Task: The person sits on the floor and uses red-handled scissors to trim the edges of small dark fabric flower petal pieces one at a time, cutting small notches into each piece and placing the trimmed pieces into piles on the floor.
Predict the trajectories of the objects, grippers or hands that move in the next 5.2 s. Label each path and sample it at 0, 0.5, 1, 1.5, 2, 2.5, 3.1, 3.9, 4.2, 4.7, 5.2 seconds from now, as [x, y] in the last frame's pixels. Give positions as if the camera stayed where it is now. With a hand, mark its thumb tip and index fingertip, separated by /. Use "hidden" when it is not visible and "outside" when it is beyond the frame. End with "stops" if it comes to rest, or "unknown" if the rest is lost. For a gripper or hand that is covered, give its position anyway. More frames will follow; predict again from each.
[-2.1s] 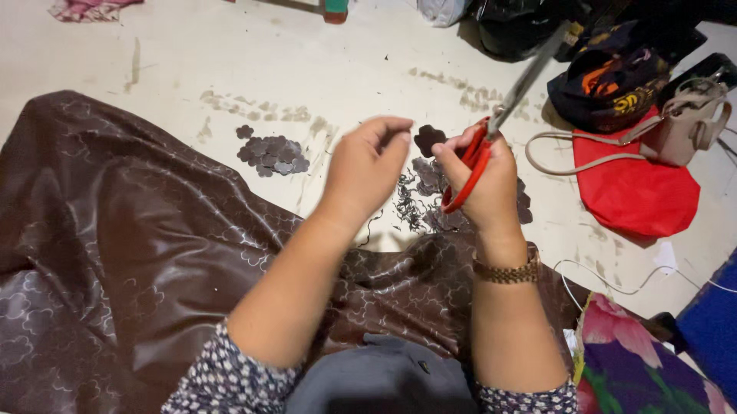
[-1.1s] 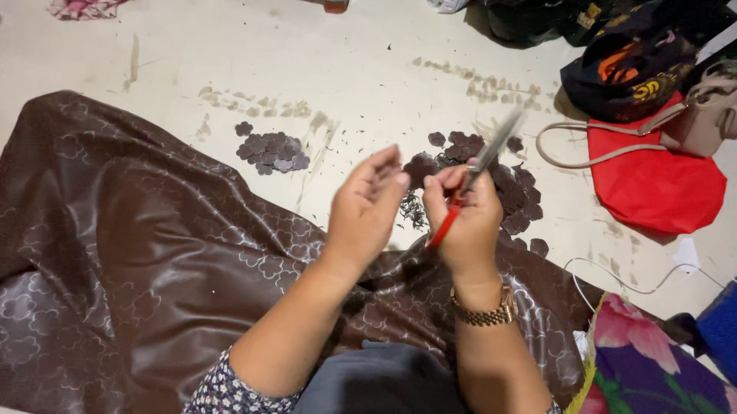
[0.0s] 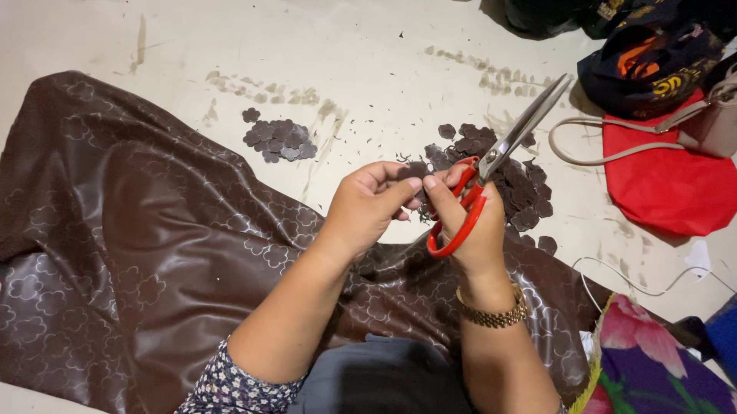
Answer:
red-handled scissors: [485, 170] [438, 189] [411, 198] [412, 201] [411, 201] [410, 202] [407, 202] stops
dark brown fabric flower piece: [415, 175] [393, 161] [384, 150] [387, 152] [387, 154] [383, 155] [375, 154] stops
left hand: [415, 181]/[417, 177] [392, 163]/[392, 159] [384, 155]/[377, 152] [388, 157]/[378, 157] [391, 159]/[381, 156] [384, 161]/[375, 157] [380, 159]/[365, 135] [379, 165]/[360, 139] [374, 163]/[354, 136] [379, 166]/[359, 137] [376, 164]/[361, 141]
right hand: [434, 183]/[449, 183] [402, 212]/[417, 198] [411, 218]/[393, 222] [409, 224]/[393, 226] [413, 219]/[397, 234] [410, 219]/[403, 240] [404, 216]/[399, 237] [406, 216]/[404, 240] [402, 216]/[401, 239] stops

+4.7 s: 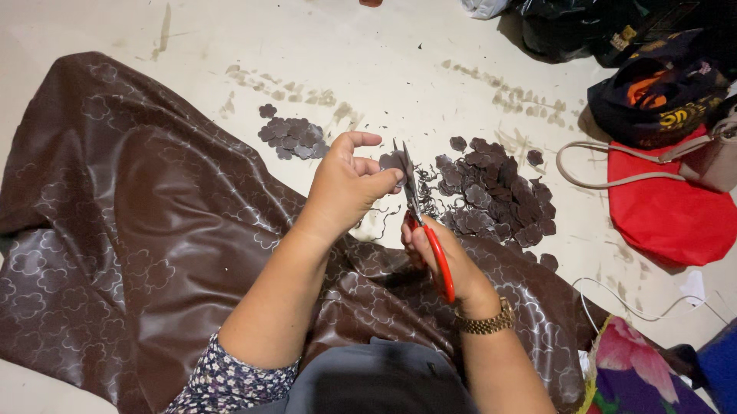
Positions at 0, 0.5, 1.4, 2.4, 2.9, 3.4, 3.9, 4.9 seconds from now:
red-handled scissors: [416, 214] [415, 213] [422, 215] [424, 212] [426, 210] [426, 210] [425, 202] [411, 215]
dark brown fabric flower piece: [391, 167] [393, 167] [408, 176] [416, 187] [414, 186] [412, 183] [397, 171] [389, 172]
left hand: [398, 175]/[381, 144] [395, 172]/[381, 148] [411, 182]/[409, 182] [418, 188]/[417, 192] [415, 183]/[414, 184] [412, 181]/[411, 182] [397, 164]/[400, 163] [394, 178]/[388, 158]
right hand: [415, 230]/[408, 244] [413, 227]/[408, 246] [424, 235]/[398, 237] [428, 234]/[400, 230] [427, 225]/[410, 236] [426, 223]/[415, 239] [412, 215]/[405, 224] [410, 237]/[397, 241]

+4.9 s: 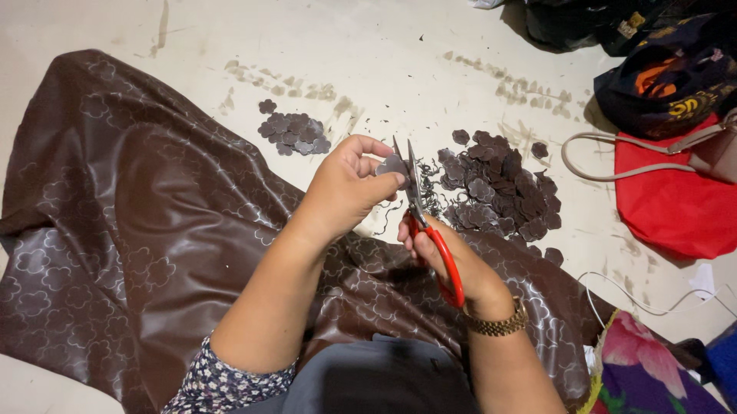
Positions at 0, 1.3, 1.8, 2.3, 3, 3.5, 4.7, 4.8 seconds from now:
left hand: [398, 178]/[391, 156] [395, 183]/[381, 155] [394, 186]/[380, 159] [393, 188]/[380, 160] [394, 185]/[381, 158] [398, 180]/[391, 171] [409, 182]/[411, 181] [406, 182]/[409, 181]

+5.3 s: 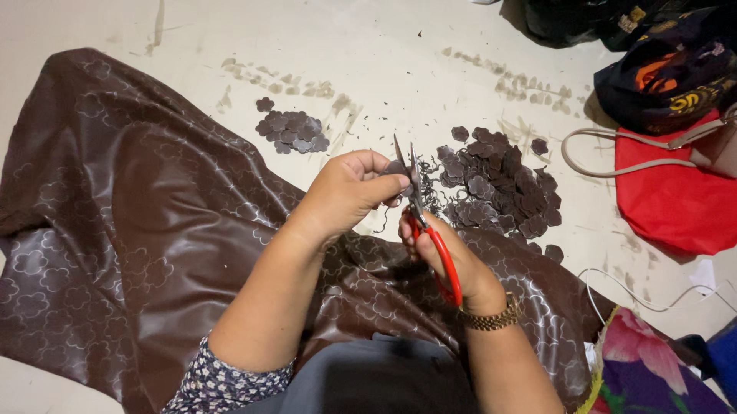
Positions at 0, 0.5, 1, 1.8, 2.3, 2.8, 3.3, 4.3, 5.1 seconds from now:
dark brown fabric flower piece: [400, 177] [411, 189] [421, 182] [419, 185] [424, 180] [422, 177] [418, 177] [398, 170] [398, 167]
left hand: [402, 182]/[402, 180] [410, 183]/[411, 187] [419, 180]/[415, 187] [416, 178]/[416, 175] [421, 173]/[418, 175] [418, 169]/[415, 167] [414, 168]/[413, 167] [402, 166]/[397, 154] [402, 166]/[393, 154]
right hand: [422, 236]/[405, 240] [424, 237]/[399, 229] [426, 224]/[401, 216] [432, 233]/[397, 222] [432, 226]/[401, 227] [428, 221]/[406, 228] [424, 219]/[407, 233] [405, 226]/[396, 231] [414, 217]/[405, 237]

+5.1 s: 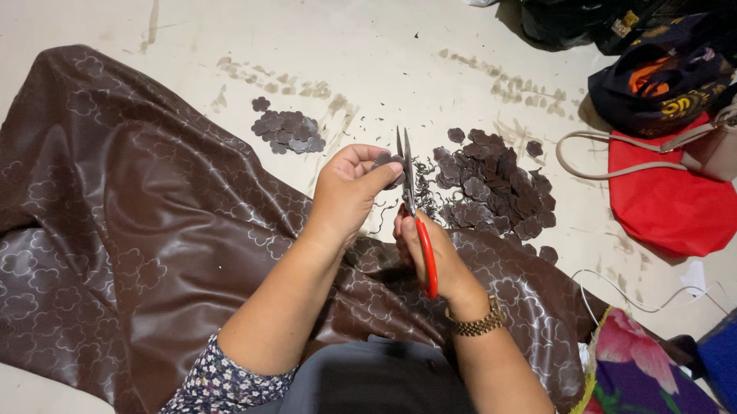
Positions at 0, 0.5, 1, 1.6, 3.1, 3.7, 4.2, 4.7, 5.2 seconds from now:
left hand: [395, 167]/[386, 156] [392, 171]/[387, 147] [392, 168]/[385, 156] [396, 169]/[387, 157] [384, 172]/[368, 147] [387, 182]/[371, 148] [382, 181]/[366, 151] [385, 187]/[369, 157] [389, 185]/[381, 174]
right hand: [407, 218]/[398, 238] [395, 221]/[402, 228] [401, 229]/[393, 232] [405, 228]/[395, 234] [406, 230]/[401, 251] [404, 235]/[395, 249] [405, 233]/[399, 252] [402, 238]/[394, 250] [405, 239]/[395, 249]

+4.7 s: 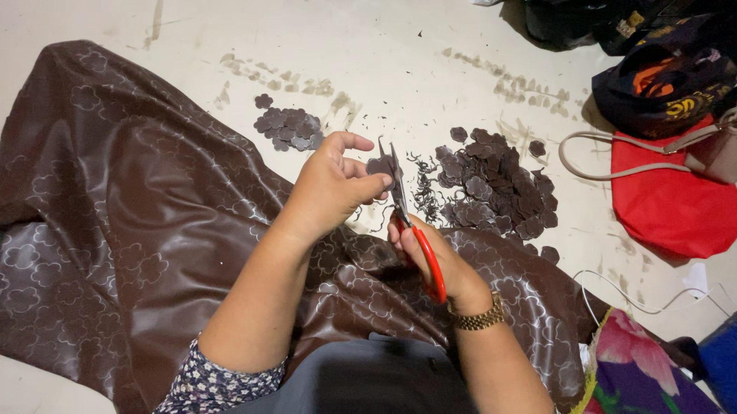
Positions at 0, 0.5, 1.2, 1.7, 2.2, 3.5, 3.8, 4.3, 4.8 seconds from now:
red-handled scissors: [402, 212] [405, 211] [409, 211] [412, 212] [418, 207] stops
dark brown fabric flower piece: [381, 171] [384, 172] [393, 174] [400, 180] stops
left hand: [386, 180]/[370, 150] [389, 178]/[382, 168] [394, 181]/[392, 175] [399, 181]/[399, 179] [405, 178]/[398, 185] [406, 173]/[404, 182] stops
right hand: [401, 231]/[394, 244] [405, 232]/[394, 243] [410, 229]/[393, 238] [417, 233]/[388, 232] [416, 223]/[396, 229] [411, 219]/[393, 219] [411, 220]/[392, 225] stops

